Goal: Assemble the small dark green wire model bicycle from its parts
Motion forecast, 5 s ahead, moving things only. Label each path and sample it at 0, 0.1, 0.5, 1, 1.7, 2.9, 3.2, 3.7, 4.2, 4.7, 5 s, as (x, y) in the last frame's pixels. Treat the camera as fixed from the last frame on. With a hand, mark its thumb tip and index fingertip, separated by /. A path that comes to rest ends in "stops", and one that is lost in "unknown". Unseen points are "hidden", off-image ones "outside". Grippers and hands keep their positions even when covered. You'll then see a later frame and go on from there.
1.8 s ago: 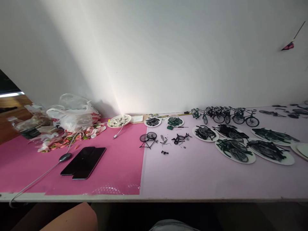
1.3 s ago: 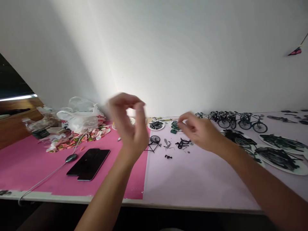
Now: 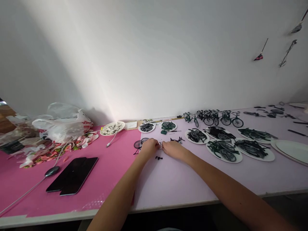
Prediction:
left hand: (157, 146)/(158, 148) (157, 146)/(158, 147) (156, 146)/(158, 147) (157, 146)/(158, 145) (160, 143)/(160, 142) (164, 138)/(164, 138) (163, 140)/(161, 133) (161, 140)/(162, 136) (161, 141)/(160, 134) (163, 143)/(160, 134) (163, 143)/(160, 134)
right hand: (164, 148)/(165, 148) (164, 148)/(165, 148) (167, 147)/(168, 148) (164, 147)/(165, 148) (164, 141)/(164, 141) (164, 141)/(165, 141) (164, 141)/(165, 142) (164, 143)/(165, 144) (161, 148)/(158, 137) stops

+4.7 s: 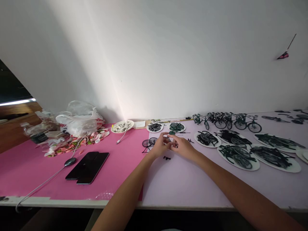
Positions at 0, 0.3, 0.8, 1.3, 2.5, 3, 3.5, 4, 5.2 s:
right hand: (171, 147)/(167, 137) (171, 146)/(168, 137) (169, 148)/(169, 135) (171, 145)/(168, 140) (172, 141)/(174, 146) (172, 140)/(175, 146) stops

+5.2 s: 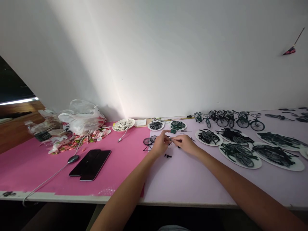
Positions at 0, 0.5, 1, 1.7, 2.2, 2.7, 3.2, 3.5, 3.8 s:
left hand: (169, 142)/(171, 132) (169, 143)/(171, 133) (170, 139)/(171, 131) (162, 135)/(163, 128) (165, 134)/(163, 128) (166, 133)/(162, 128) (169, 134)/(164, 129) (171, 135)/(166, 129) (171, 136)/(167, 129)
right hand: (172, 140)/(178, 145) (172, 140)/(178, 146) (172, 139)/(174, 144) (168, 149)/(166, 150) (168, 147)/(167, 148) (168, 144)/(168, 146) (173, 135)/(172, 137) stops

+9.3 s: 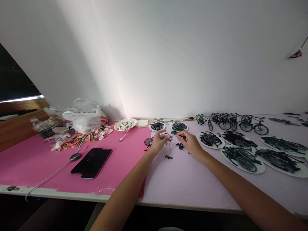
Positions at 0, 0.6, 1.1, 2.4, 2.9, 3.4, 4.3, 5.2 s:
right hand: (177, 136)/(177, 136) (175, 137)/(176, 137) (175, 137)/(175, 137) (163, 135)/(155, 145) unknown

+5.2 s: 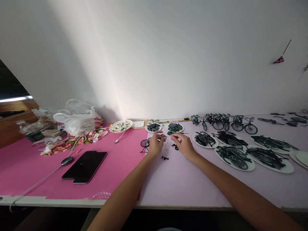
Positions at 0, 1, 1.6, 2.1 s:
right hand: (172, 137)/(170, 137) (172, 136)/(172, 139) (173, 137)/(174, 140) (173, 137)/(176, 143)

